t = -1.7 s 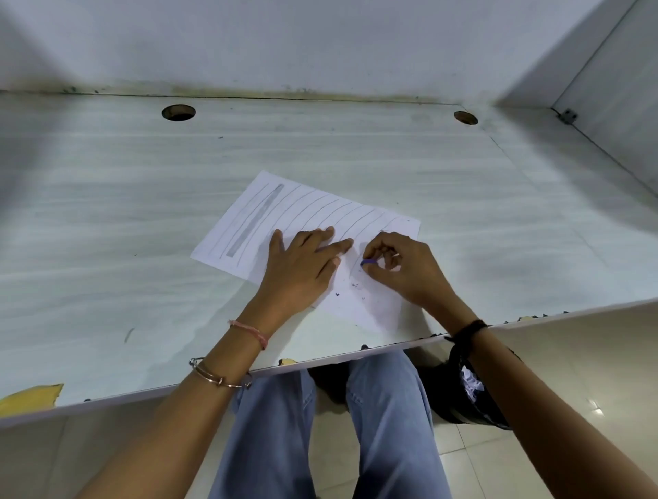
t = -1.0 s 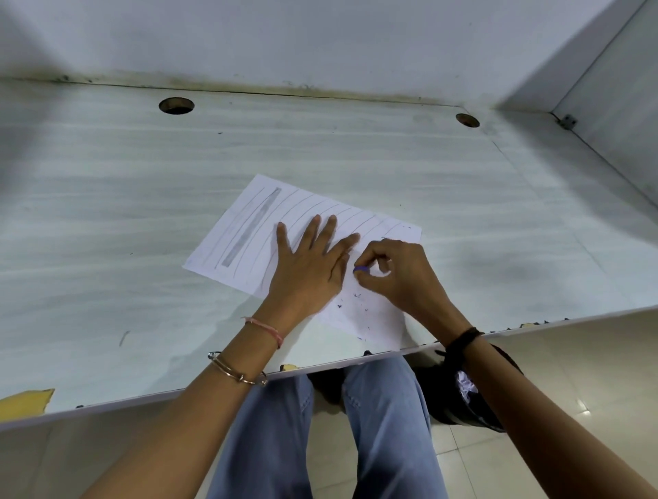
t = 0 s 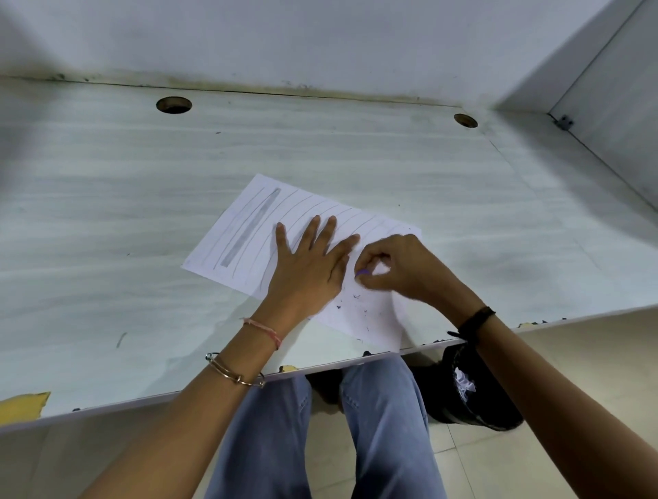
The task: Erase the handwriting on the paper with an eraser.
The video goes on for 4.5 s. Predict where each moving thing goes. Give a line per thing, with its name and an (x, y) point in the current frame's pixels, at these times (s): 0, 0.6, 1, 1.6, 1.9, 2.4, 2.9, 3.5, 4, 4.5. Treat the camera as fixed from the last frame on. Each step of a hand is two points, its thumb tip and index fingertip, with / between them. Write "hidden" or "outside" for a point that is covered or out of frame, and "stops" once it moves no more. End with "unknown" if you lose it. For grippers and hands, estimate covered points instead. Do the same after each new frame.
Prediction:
small purple eraser: (363, 273) (369, 259) (368, 253) (358, 268) (355, 280) (379, 254) (378, 284) (388, 252) (382, 250) (384, 246)
left hand: (345, 255)/(356, 226) (346, 254)/(355, 228) (344, 255)/(354, 227) (345, 257)/(354, 227) (345, 260)/(354, 227) (344, 259)/(356, 228) (348, 259)/(358, 231) (385, 283)/(370, 231) stops
right hand: (364, 278)/(363, 277) (368, 266)/(365, 264) (366, 261)/(365, 260) (359, 276)/(357, 273) (356, 287)/(352, 284) (379, 261)/(375, 259) (381, 290)/(376, 286) (389, 258)/(386, 255) (384, 258)/(380, 256) (384, 254)/(379, 253)

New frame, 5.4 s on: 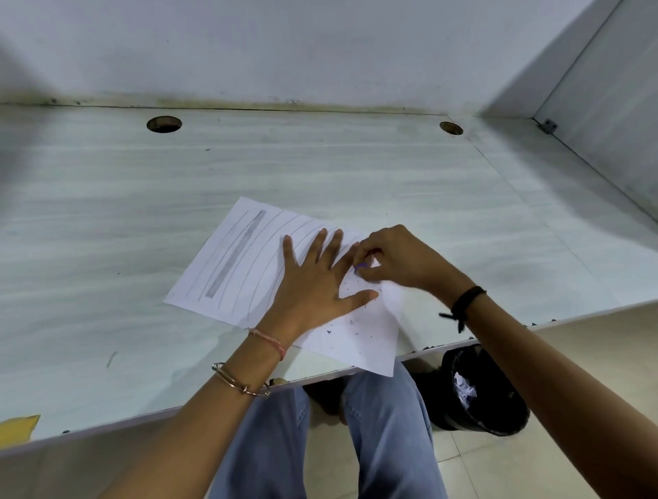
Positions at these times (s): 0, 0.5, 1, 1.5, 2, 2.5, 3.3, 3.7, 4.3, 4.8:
small purple eraser: (361, 266) (373, 262) (386, 254) (374, 251) (385, 247) (394, 230) (385, 228) (373, 232) (389, 233) (366, 264)
white paper sheet with pencil lines: (294, 282) (294, 283) (295, 283) (294, 284) (295, 283) (295, 281) (295, 281) (295, 281) (295, 281) (305, 271)
left hand: (373, 290)/(359, 237) (374, 292)/(357, 238) (379, 282)/(363, 234) (379, 281)/(364, 232) (378, 280)/(363, 230) (380, 279)/(363, 231) (380, 280)/(362, 230) (379, 278)/(362, 230) (378, 278)/(360, 231) (343, 229)/(348, 216)
right hand: (367, 269)/(363, 269) (374, 268)/(370, 267) (387, 260)/(385, 256) (377, 257)/(375, 257) (384, 252)/(383, 252) (397, 234)/(393, 235) (383, 233)/(382, 233) (373, 237)/(374, 237) (387, 237)/(386, 236) (364, 270)/(360, 268)

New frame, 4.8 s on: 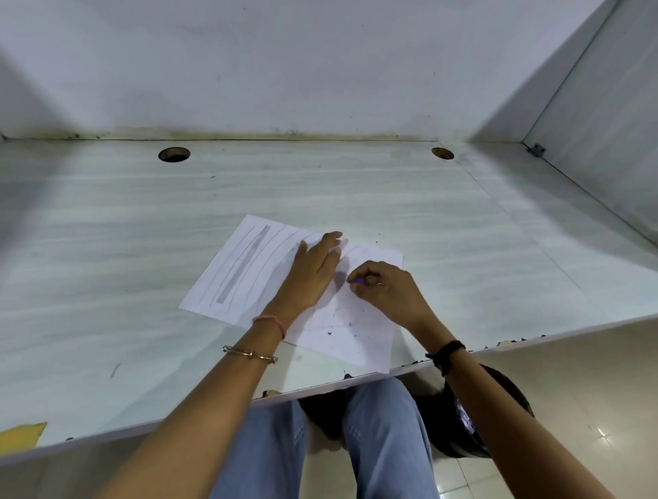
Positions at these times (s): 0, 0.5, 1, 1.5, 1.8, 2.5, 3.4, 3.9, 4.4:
small purple eraser: (358, 281) (330, 314) (327, 322) (328, 319) (327, 325) (329, 318) (334, 292) (339, 283) (338, 283)
left hand: (336, 248)/(342, 236) (317, 290)/(321, 269) (322, 298)/(324, 263) (326, 297)/(324, 263) (324, 299)/(325, 262) (323, 296)/(324, 263) stops
right hand: (356, 287)/(352, 285) (332, 321)/(326, 313) (327, 330)/(324, 326) (328, 327)/(326, 324) (325, 334)/(323, 328) (329, 325)/(329, 320) (333, 299)/(334, 296) (339, 292)/(339, 290) (338, 291)/(337, 289)

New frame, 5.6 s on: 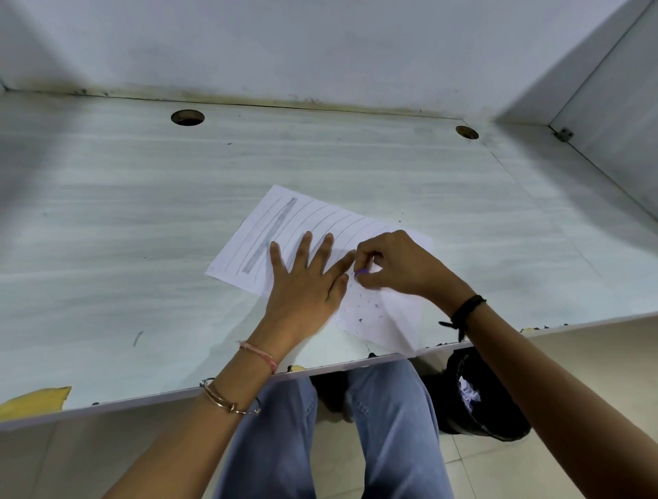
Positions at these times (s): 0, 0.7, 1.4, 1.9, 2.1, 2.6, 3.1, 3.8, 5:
small purple eraser: (362, 272) (369, 259) (384, 256) (382, 246) (382, 247) (384, 240) (391, 234) (394, 230) (406, 225)
left hand: (347, 269)/(352, 242) (346, 270)/(352, 241) (379, 278)/(355, 244) (381, 279)/(364, 234) (380, 279)/(365, 234) (379, 279)/(364, 234) (380, 281)/(364, 236) (395, 269)/(375, 226) (395, 268)/(375, 226)
right hand: (366, 275)/(365, 276) (370, 262)/(371, 263) (381, 260)/(384, 258) (382, 253)/(382, 252) (381, 254)/(381, 252) (381, 248)/(381, 246) (390, 243)/(389, 241) (392, 237)/(392, 236) (406, 232)/(406, 230)

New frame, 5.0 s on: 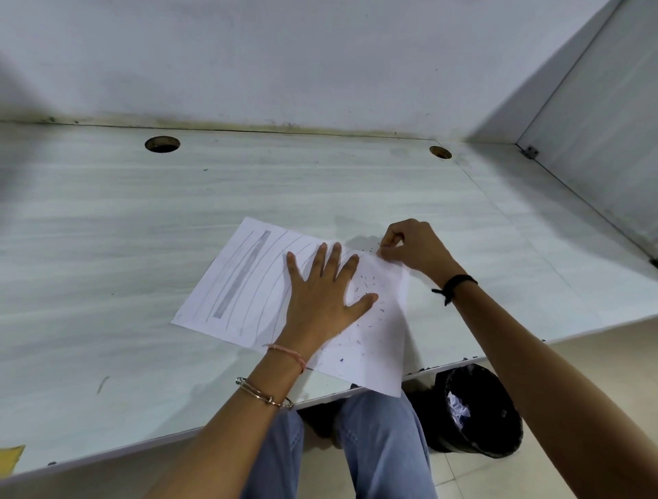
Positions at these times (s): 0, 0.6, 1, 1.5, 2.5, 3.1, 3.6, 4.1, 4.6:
small purple eraser: (385, 248) (375, 255) (362, 261) (342, 293) (316, 333) (316, 331) (318, 356) (323, 308) (328, 294)
left hand: (375, 293)/(354, 250) (374, 294)/(354, 250) (350, 266)/(339, 245) (314, 290)/(325, 272) (317, 295)/(317, 260) (314, 293)/(316, 260) stops
right hand: (385, 254)/(384, 253) (373, 259)/(376, 260) (365, 266)/(363, 263) (344, 301)/(338, 294) (319, 340)/(318, 336) (317, 339)/(318, 337) (318, 363)/(315, 358) (322, 315)/(324, 315) (328, 301)/(329, 301)

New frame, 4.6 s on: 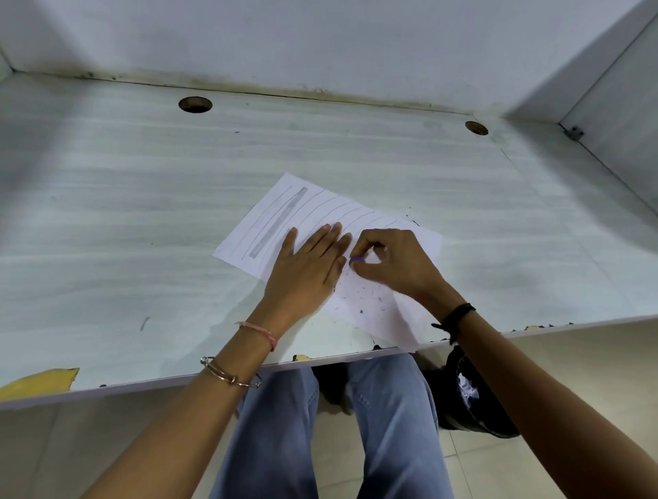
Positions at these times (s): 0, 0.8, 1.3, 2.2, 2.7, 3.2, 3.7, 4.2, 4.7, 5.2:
small purple eraser: (357, 259) (359, 254) (362, 248) (355, 256) (358, 253) (374, 234) (378, 238) (362, 252) (367, 243) (369, 239)
left hand: (339, 254)/(346, 225) (338, 253)/(347, 225) (338, 252)/(347, 225) (339, 253)/(348, 226) (339, 252)/(347, 226) (338, 255)/(348, 228) (378, 267)/(358, 231) (378, 266)/(359, 219) stops
right hand: (356, 266)/(357, 265) (360, 260)/(362, 261) (362, 254)/(363, 256) (360, 258)/(359, 257) (360, 258)/(359, 257) (374, 238)/(375, 237) (379, 247)/(377, 242) (370, 256)/(366, 256) (376, 250)/(371, 252) (376, 244)/(369, 246)

